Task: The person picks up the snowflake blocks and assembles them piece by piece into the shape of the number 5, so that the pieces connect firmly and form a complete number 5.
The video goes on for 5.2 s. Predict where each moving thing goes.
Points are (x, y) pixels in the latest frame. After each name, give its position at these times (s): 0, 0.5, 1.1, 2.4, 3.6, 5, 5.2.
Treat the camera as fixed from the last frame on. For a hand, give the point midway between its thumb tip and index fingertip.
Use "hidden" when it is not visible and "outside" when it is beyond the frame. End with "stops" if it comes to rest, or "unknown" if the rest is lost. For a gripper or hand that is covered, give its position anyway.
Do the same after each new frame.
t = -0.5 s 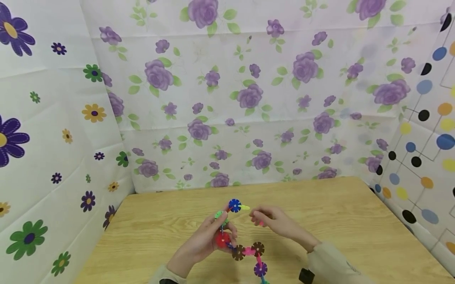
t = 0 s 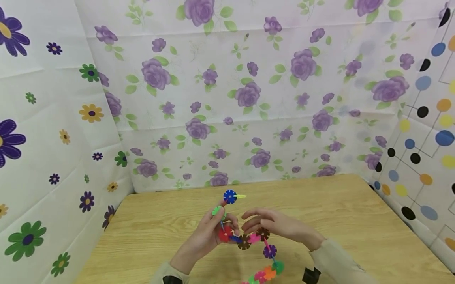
multicolored snowflake block chain: (244, 241) (243, 239) (242, 242) (237, 243) (234, 246) (236, 249) (237, 250)
pink snowflake block: hidden hidden hidden hidden (261, 220) (250, 199) (250, 200)
right hand: (246, 213) (245, 226) (244, 231) (238, 228) (258, 218) (247, 192) (247, 193)

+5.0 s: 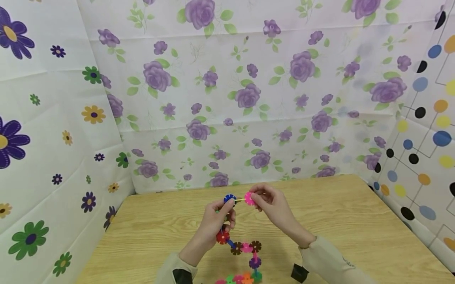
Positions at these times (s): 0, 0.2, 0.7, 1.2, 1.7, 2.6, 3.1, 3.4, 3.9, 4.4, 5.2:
multicolored snowflake block chain: (236, 248) (237, 249) (235, 253) (235, 255) (235, 255) (228, 258) (228, 258) (228, 260) (229, 263) (232, 257) (236, 240)
pink snowflake block: (250, 199) (250, 199) (251, 203) (251, 203) (250, 203) (253, 214) (258, 223) (260, 228) (264, 234) (267, 232) (273, 225)
left hand: (232, 204) (233, 202) (234, 193) (235, 195) (235, 195) (236, 201) (236, 196) (238, 196) (238, 197) (234, 198) unknown
right hand: (247, 192) (247, 193) (248, 198) (248, 199) (247, 200) (245, 202) (232, 210) (230, 219) (230, 225) (232, 221) (240, 208)

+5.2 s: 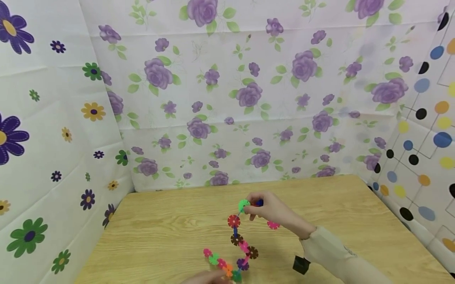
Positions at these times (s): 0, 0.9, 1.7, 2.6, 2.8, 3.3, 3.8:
multicolored snowflake block chain: (237, 239) (237, 227) (238, 229) (245, 236) stops
pink snowflake block: (274, 224) (275, 246) (258, 274) (243, 276) (242, 277) hidden hidden
right hand: (240, 208) (256, 215) (258, 242) (262, 254) (262, 254) (262, 253) (261, 257)

